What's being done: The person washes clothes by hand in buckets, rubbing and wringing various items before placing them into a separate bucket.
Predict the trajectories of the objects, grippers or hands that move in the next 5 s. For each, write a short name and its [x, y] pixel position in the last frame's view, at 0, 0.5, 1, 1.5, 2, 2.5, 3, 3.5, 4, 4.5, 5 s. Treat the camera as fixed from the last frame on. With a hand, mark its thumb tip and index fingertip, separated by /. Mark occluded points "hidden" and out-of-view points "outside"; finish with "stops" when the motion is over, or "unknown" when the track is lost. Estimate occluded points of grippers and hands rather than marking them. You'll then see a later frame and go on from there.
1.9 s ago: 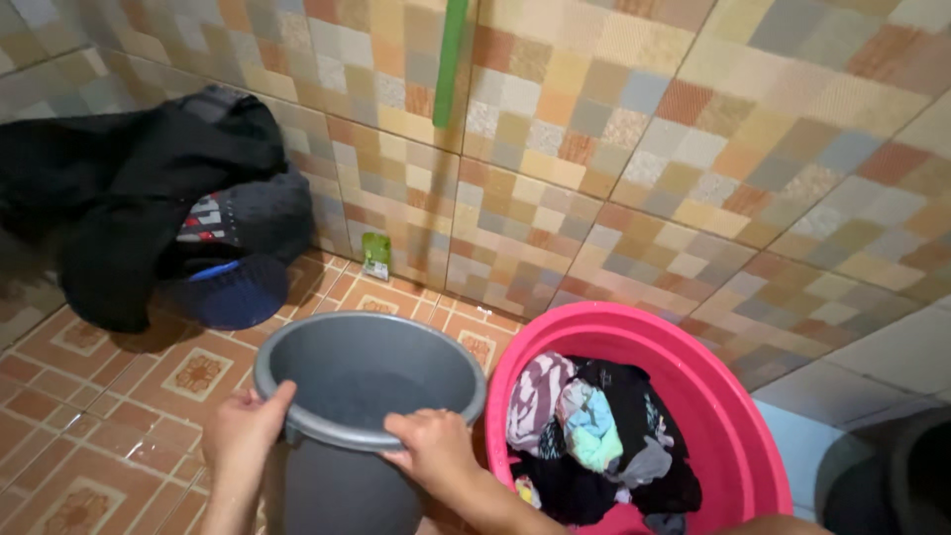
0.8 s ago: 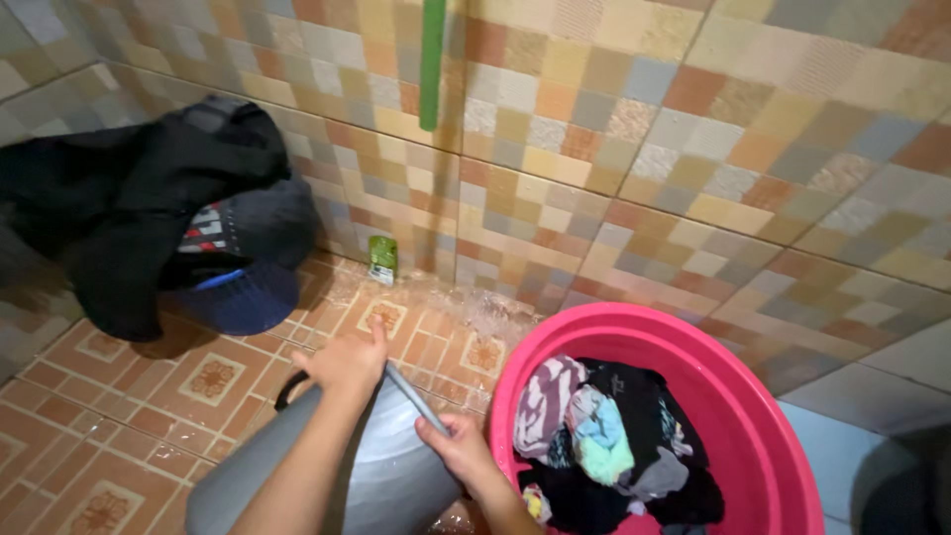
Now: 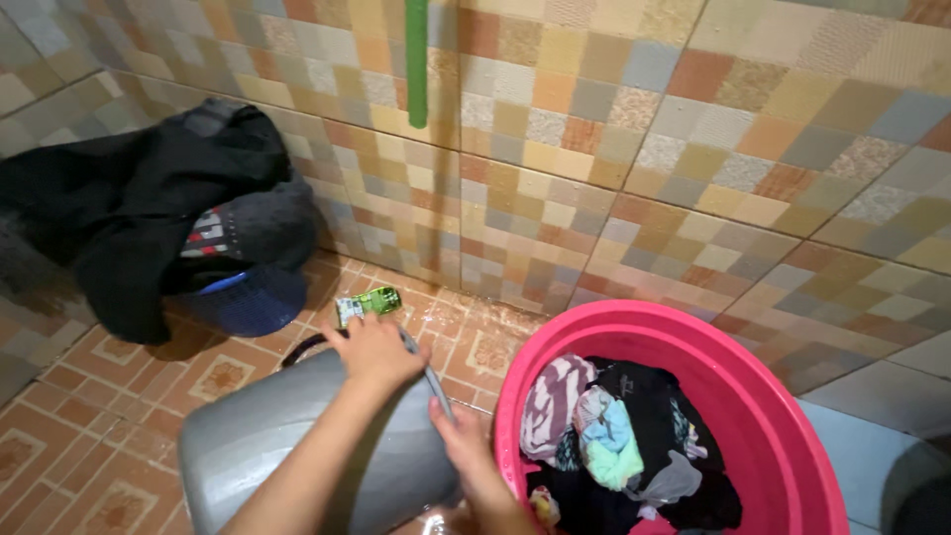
gray plastic bucket: [319, 443] [384, 367] [344, 417] [295, 377] [323, 328] [329, 321] [359, 356] [396, 399] [412, 412] stops
green detergent sachet: [369, 305] [369, 305] [369, 305] [369, 305] [352, 265] [387, 255] [418, 266] stops
mint green cloth: [617, 458] [617, 458] [617, 458] [617, 458] [617, 458] [617, 458] [617, 458] [617, 458] [651, 462] [732, 462] [719, 502]
left hand: [425, 352]/[383, 327] [313, 355]/[281, 362] [282, 394]/[284, 366] [244, 361]/[249, 332] [312, 310]/[322, 288] [319, 307]/[328, 287] [333, 320]/[341, 297] [344, 334]/[322, 299] [512, 422]/[510, 362] [632, 522]/[622, 422] [691, 491]/[704, 454]
right hand: [431, 402]/[422, 417] [395, 459]/[382, 444] [452, 315]/[453, 307] [386, 373]/[395, 357] [411, 294]/[407, 286] [419, 252]/[408, 245] [452, 267]/[459, 267] [586, 432]/[604, 391] [672, 449]/[676, 436] [794, 437]/[782, 427] [745, 478]/[733, 470]

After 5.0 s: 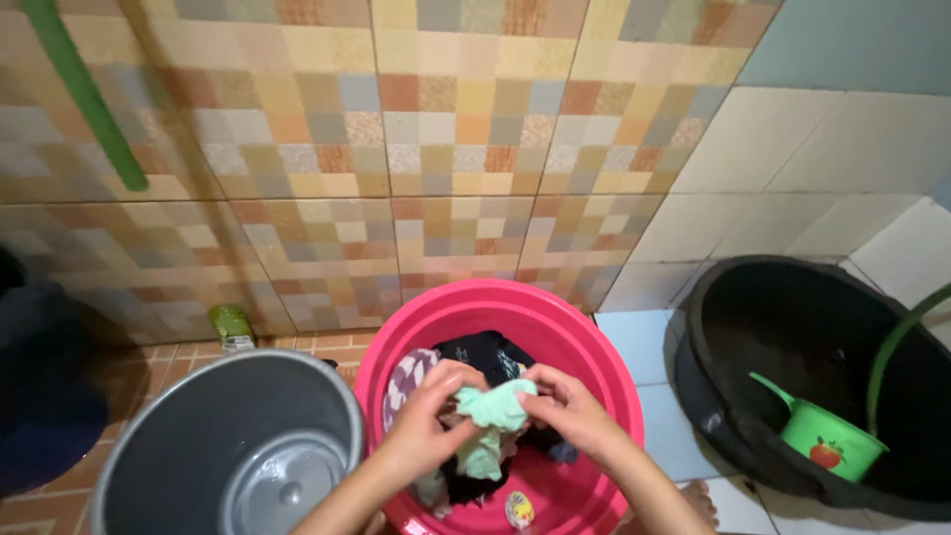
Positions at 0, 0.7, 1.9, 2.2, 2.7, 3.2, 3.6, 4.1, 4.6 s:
mint green cloth: [490, 416] [491, 415] [470, 457] [485, 484] [521, 435] [510, 425] [531, 438] [543, 448] [291, 404]
left hand: [481, 419]/[481, 386] [460, 408]/[458, 390] [480, 447]/[496, 445] [509, 514]/[512, 503] [509, 446]/[508, 422] [511, 476]/[503, 463] [523, 441]/[532, 425] [525, 444]/[537, 426] [278, 461]/[253, 391]
right hand: [524, 390]/[519, 389] [519, 428]/[536, 403] [514, 481]/[490, 422] [499, 495]/[474, 434] [501, 447]/[512, 437] [510, 455]/[511, 396] [502, 463]/[508, 457] [507, 460]/[509, 458] [444, 497]/[430, 459]

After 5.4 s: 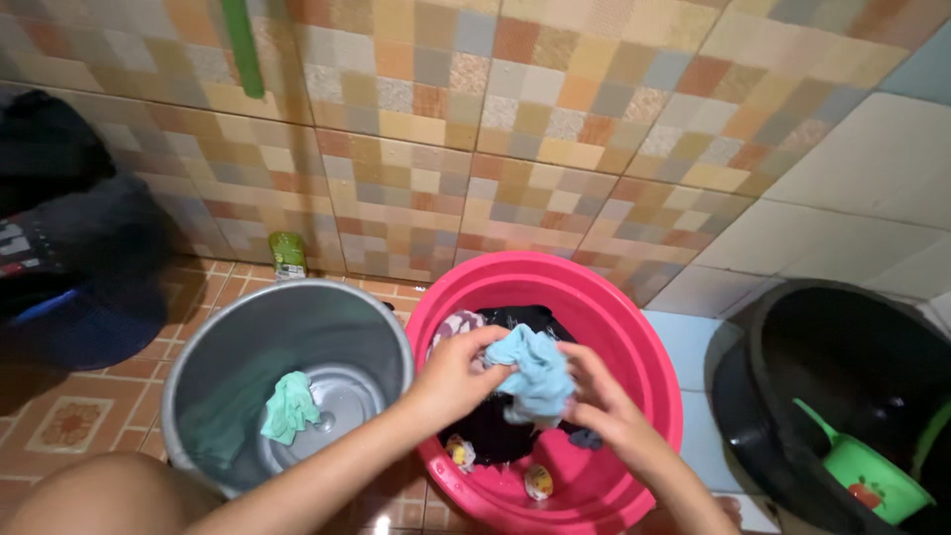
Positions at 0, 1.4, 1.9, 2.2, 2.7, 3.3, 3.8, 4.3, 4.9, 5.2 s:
light blue cloth: [532, 370] [569, 421] [515, 417] [507, 433] [509, 436] [521, 429] [545, 428] [537, 408] [567, 406] [572, 410]
left hand: [518, 372]/[524, 343] [525, 381]/[581, 431] [536, 391]/[548, 405] [514, 460]/[527, 448] [516, 463]/[535, 446] [528, 464]/[531, 450] [543, 408]/[556, 377] [528, 437]/[516, 426] [566, 392]/[565, 383] [574, 396]/[575, 386]
right hand: [557, 403]/[557, 346] [590, 373]/[598, 355] [579, 448]/[554, 380] [555, 419]/[536, 388] [560, 440]/[536, 399] [555, 438]/[533, 382] [525, 431]/[527, 424] [541, 423]/[543, 384] [534, 415]/[545, 420] [539, 419]/[552, 422]

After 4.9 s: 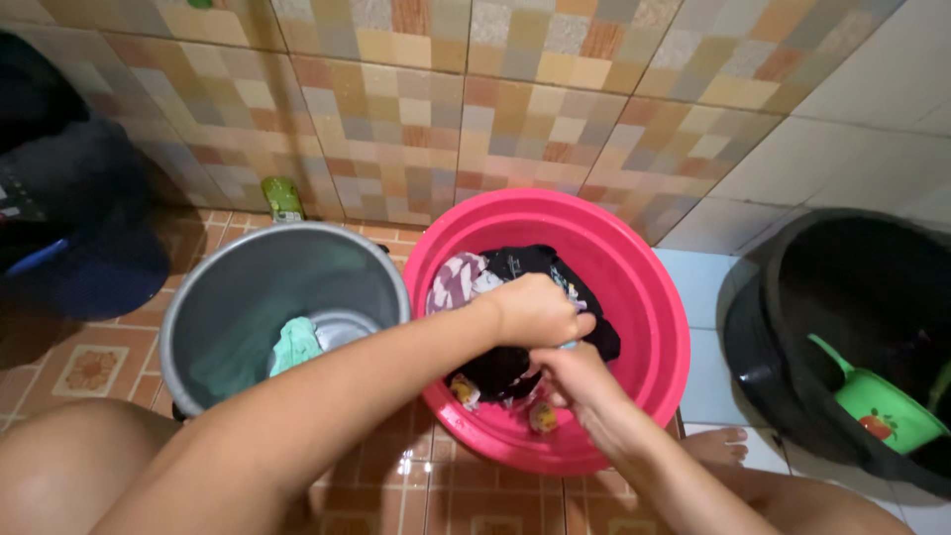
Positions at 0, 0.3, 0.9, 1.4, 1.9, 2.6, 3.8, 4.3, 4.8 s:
light blue cloth: [568, 346] [573, 350] [381, 285] [295, 370] stops
small white and yellow sock: [542, 418] [542, 418] [542, 418] [543, 420] [544, 422] [630, 294] [613, 297] [633, 281] [619, 311]
small white and yellow sock: [465, 391] [465, 391] [465, 391] [465, 391] [465, 391] [465, 391] [465, 391] [481, 385] [499, 378]
left hand: [564, 332]/[564, 322] [573, 336]/[574, 326] [376, 324]/[359, 267] [344, 290]/[322, 260] [400, 289]/[388, 261] [560, 250]/[579, 287] [540, 290]/[534, 316] [473, 383]/[452, 365] [515, 360]/[493, 369]
right hand: [532, 356]/[543, 361] [537, 360]/[551, 363] [547, 401]/[556, 395] [524, 423]/[537, 413] [542, 421]/[547, 413] [598, 287]/[592, 275] [585, 290]/[587, 284] [604, 266]/[593, 285] [629, 261]/[622, 295]

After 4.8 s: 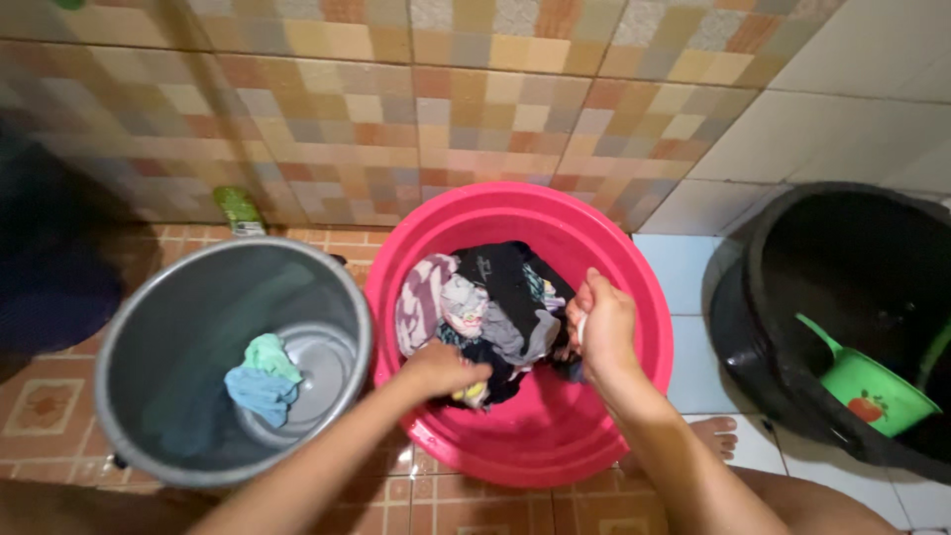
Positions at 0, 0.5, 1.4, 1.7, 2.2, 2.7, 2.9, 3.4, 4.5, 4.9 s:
small white and yellow sock: [581, 327] [434, 345] [528, 314] [500, 316] [509, 311] [519, 305] [510, 331] hidden [493, 319] [505, 319]
small white and yellow sock: [471, 391] [385, 268] [299, 338] stops
left hand: [485, 373]/[465, 382] [364, 239]/[392, 238] [484, 275]/[451, 229] [472, 248]/[528, 292] [474, 276]/[490, 297] [467, 227]/[521, 283] [498, 259]/[528, 297] [496, 308]/[513, 324] [488, 285]/[493, 327] [510, 322]/[502, 339]
right hand: [595, 269]/[589, 305] [477, 277]/[440, 293] [499, 273]/[477, 282] [487, 274]/[473, 301] [480, 283]/[455, 311] [478, 281]/[486, 288] [479, 303]/[490, 312] [474, 326]/[487, 335] [523, 300]/[485, 287] [543, 306]/[515, 301]

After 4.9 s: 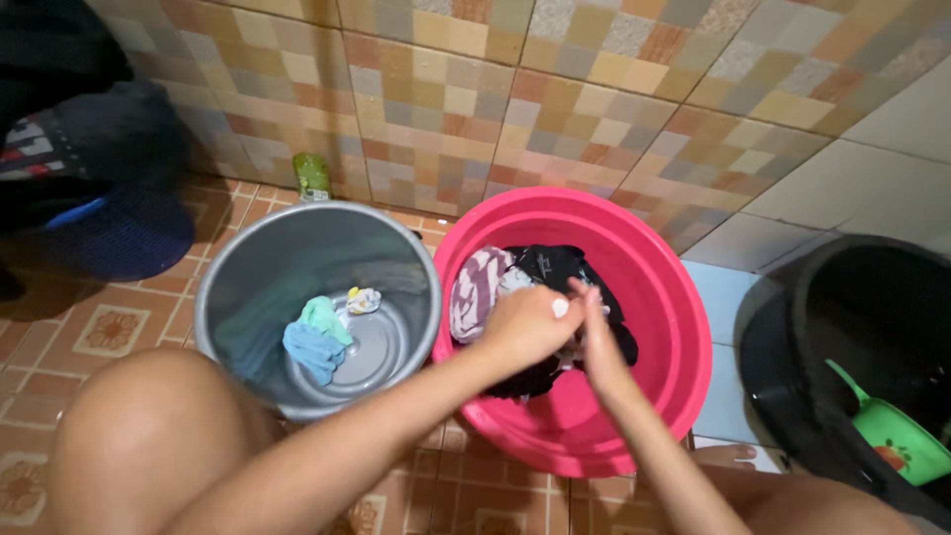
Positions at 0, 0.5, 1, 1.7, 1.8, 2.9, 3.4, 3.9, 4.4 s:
small white and yellow sock: [560, 308] [466, 315] [375, 322] stops
black and gray garment: [550, 267] [560, 290] [610, 255] [594, 266] [582, 267] [568, 314] [589, 327] [592, 337] [594, 347]
left hand: [575, 308]/[559, 324] [424, 309]/[398, 270] [544, 311]/[516, 225] [574, 255]/[570, 227] [569, 239]/[570, 222] [559, 328]/[560, 327] [586, 379]/[584, 337] [593, 339]/[597, 324] [564, 375]/[558, 355]
right hand: [601, 299]/[570, 293] [572, 317]/[590, 308] [646, 240]/[642, 217] [615, 224]/[618, 191] [599, 235]/[608, 206] [621, 351]/[594, 308] [601, 348]/[599, 312] [572, 361]/[583, 358] [583, 401]/[600, 314]

